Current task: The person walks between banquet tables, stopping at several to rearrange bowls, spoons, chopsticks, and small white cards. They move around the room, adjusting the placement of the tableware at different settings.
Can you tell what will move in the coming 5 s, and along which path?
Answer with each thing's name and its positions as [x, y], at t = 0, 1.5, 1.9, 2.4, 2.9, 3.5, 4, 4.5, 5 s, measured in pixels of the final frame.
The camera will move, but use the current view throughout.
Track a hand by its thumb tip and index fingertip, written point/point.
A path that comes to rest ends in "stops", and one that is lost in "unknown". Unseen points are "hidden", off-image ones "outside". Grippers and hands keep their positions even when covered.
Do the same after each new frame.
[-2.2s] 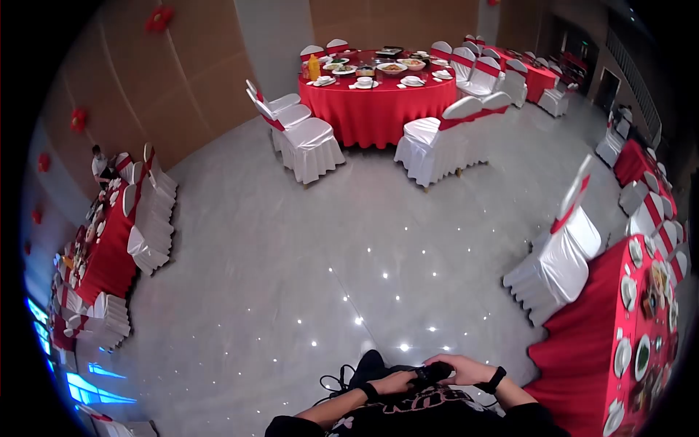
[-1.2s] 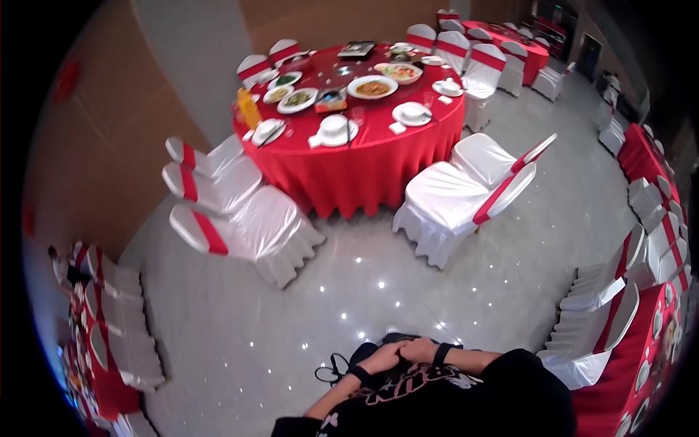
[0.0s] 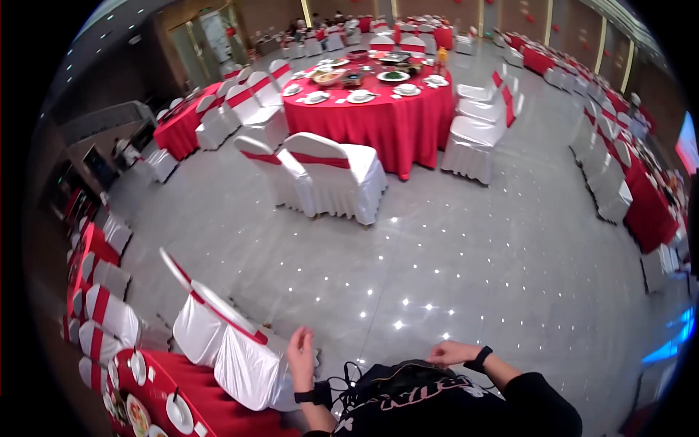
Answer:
left hand: [307, 334]/[305, 328] outside outside outside outside outside outside outside outside
right hand: [425, 360]/[436, 366] outside outside outside outside outside outside outside [164, 400]/[166, 397]

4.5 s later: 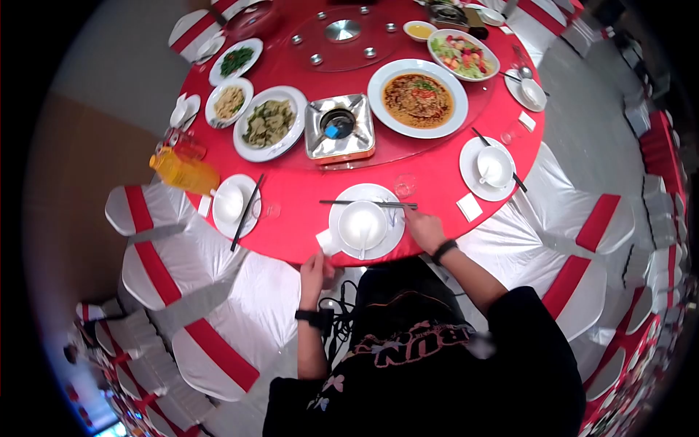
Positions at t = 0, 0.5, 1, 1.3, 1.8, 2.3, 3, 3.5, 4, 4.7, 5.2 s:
black chopsticks: [499, 160] [499, 160] [495, 155] [485, 151] [474, 154] [477, 153] [496, 153] stops
left hand: [321, 251]/[331, 259] [410, 264]/[410, 267] [485, 203]/[477, 201] [483, 173]/[467, 178] [483, 174]/[479, 185] [474, 168]/[476, 185] [481, 228]/[474, 229] [585, 315]/[581, 315] [618, 361]/[618, 358] [656, 215]/[654, 212] [636, 181]/[634, 179]
right hand: [406, 221]/[408, 209] [545, 216]/[545, 216] [514, 180]/[516, 173] [512, 168]/[512, 166] [506, 152]/[502, 149] [507, 153]/[503, 147] [579, 214]/[579, 214] [588, 395]/[587, 394] [601, 408]/[599, 408] [665, 268]/[664, 268] [642, 133]/[640, 133]

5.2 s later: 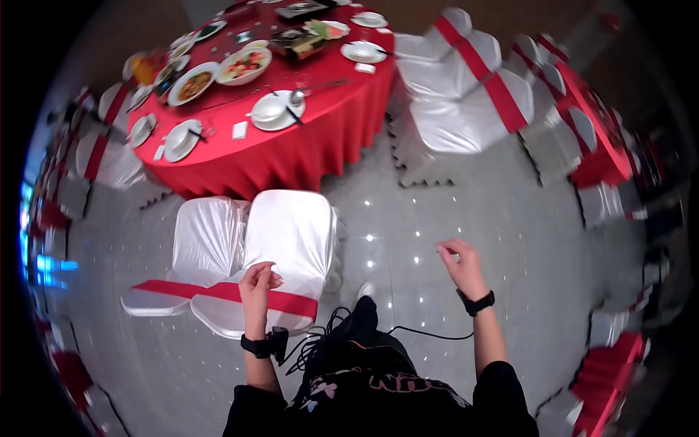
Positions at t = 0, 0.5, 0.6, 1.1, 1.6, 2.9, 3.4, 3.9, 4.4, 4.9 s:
black chopsticks: [286, 107] [286, 107] [286, 107] [280, 102] [270, 105] [278, 106] stops
black chopsticks: [371, 49] [371, 49] [371, 49] [371, 49] [371, 49] [371, 49] [367, 48] [358, 53] stops
left hand: [266, 268]/[272, 264] [239, 215]/[244, 214] [240, 205]/[245, 204] [243, 150]/[248, 151] [262, 130]/[266, 132] [298, 100]/[301, 103] [353, 72]/[355, 75] [372, 62]/[374, 66] stops
right hand: [442, 249]/[441, 247] [329, 116]/[332, 116] [314, 110]/[317, 110] [290, 115]/[297, 113] [291, 109]/[295, 109] [395, 67]/[397, 70] [386, 45]/[385, 42] [378, 49]/[378, 48] [370, 43]/[366, 42] [370, 42]/[365, 41]

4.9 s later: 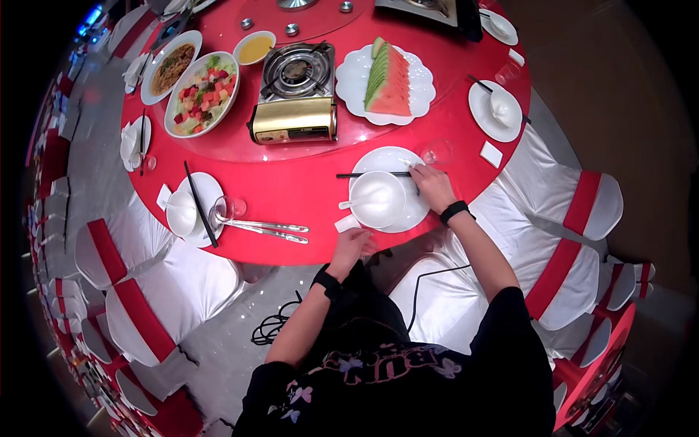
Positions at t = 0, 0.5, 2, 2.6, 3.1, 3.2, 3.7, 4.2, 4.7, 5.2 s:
black chopsticks: [375, 175] [400, 177] [400, 177] [400, 177] [400, 177] [400, 177] [400, 177] hidden hidden hidden
left hand: [369, 231]/[373, 235] [307, 254]/[314, 252] [563, 390]/[563, 387] [625, 287]/[624, 284] [638, 207]/[635, 204] [640, 191]/[638, 188] [624, 172]/[621, 169] [593, 151]/[589, 149] [576, 160]/[572, 157] [574, 159]/[570, 156]
right hand: [420, 181]/[415, 171] [488, 288]/[492, 283] [541, 427]/[541, 426] [631, 313]/[631, 311] [655, 187]/[655, 186] [655, 172]/[655, 170] [628, 102]/[626, 101] [571, 109]/[566, 107] [517, 117]/[510, 105] [505, 103]/[501, 99]

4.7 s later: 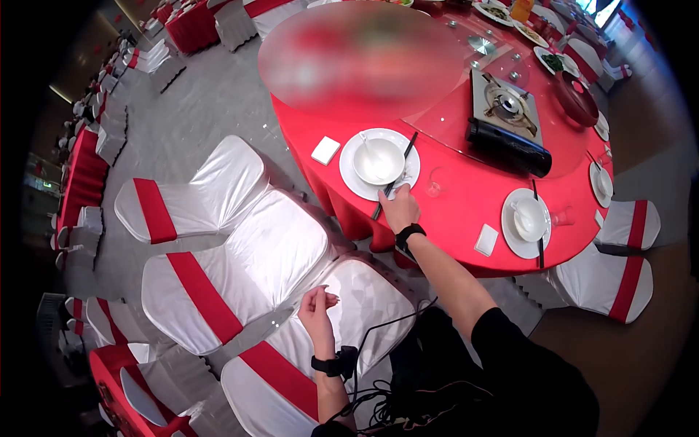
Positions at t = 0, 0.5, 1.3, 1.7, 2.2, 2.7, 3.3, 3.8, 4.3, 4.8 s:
black chopsticks: [395, 175] [396, 158] stops
black chopsticks: [538, 224] [538, 224] [538, 224] [536, 225] [521, 210] [510, 202] [516, 202] [531, 210] stops
left hand: [320, 290]/[326, 287] [325, 297]/[331, 295] [326, 309]/[332, 307] [374, 290]/[378, 288] [506, 280]/[505, 278] [513, 283]/[512, 281] [513, 283]/[511, 282] [530, 278]/[528, 276] [591, 255]/[588, 255] [624, 245]/[623, 245]
right hand: [382, 193]/[401, 193] [402, 186]/[408, 186] [416, 207]/[423, 202] [555, 257]/[555, 258] [540, 240]/[545, 240] [544, 221]/[543, 220] [543, 221]/[543, 216] [585, 249]/[583, 249] [643, 252]/[640, 254] [638, 202]/[637, 203]

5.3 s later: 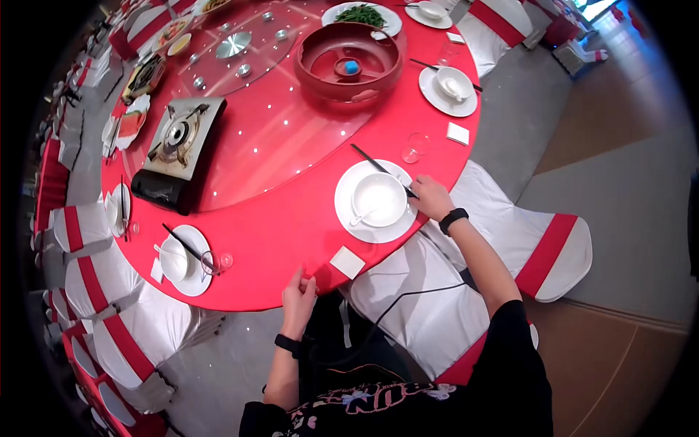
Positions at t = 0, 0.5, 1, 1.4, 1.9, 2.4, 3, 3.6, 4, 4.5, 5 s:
black chopsticks: [384, 172] [360, 183] [357, 183] [358, 183] [372, 182] [372, 182] hidden hidden hidden hidden hidden
left hand: [311, 280]/[306, 268] [302, 280]/[302, 273] [301, 286]/[303, 281] [299, 288]/[301, 283] [278, 294]/[281, 286] [262, 382]/[262, 372] outside outside outside [56, 333]/[57, 334] [40, 268]/[41, 269]
right hand: [414, 199]/[416, 192] [402, 178]/[397, 174] [399, 174]/[392, 170] [401, 176]/[394, 167] [477, 285]/[478, 280] [445, 353]/[447, 347] [181, 430]/[178, 428] [110, 396]/[110, 395] [75, 363]/[76, 361] [58, 306]/[59, 305] [46, 215]/[47, 215]

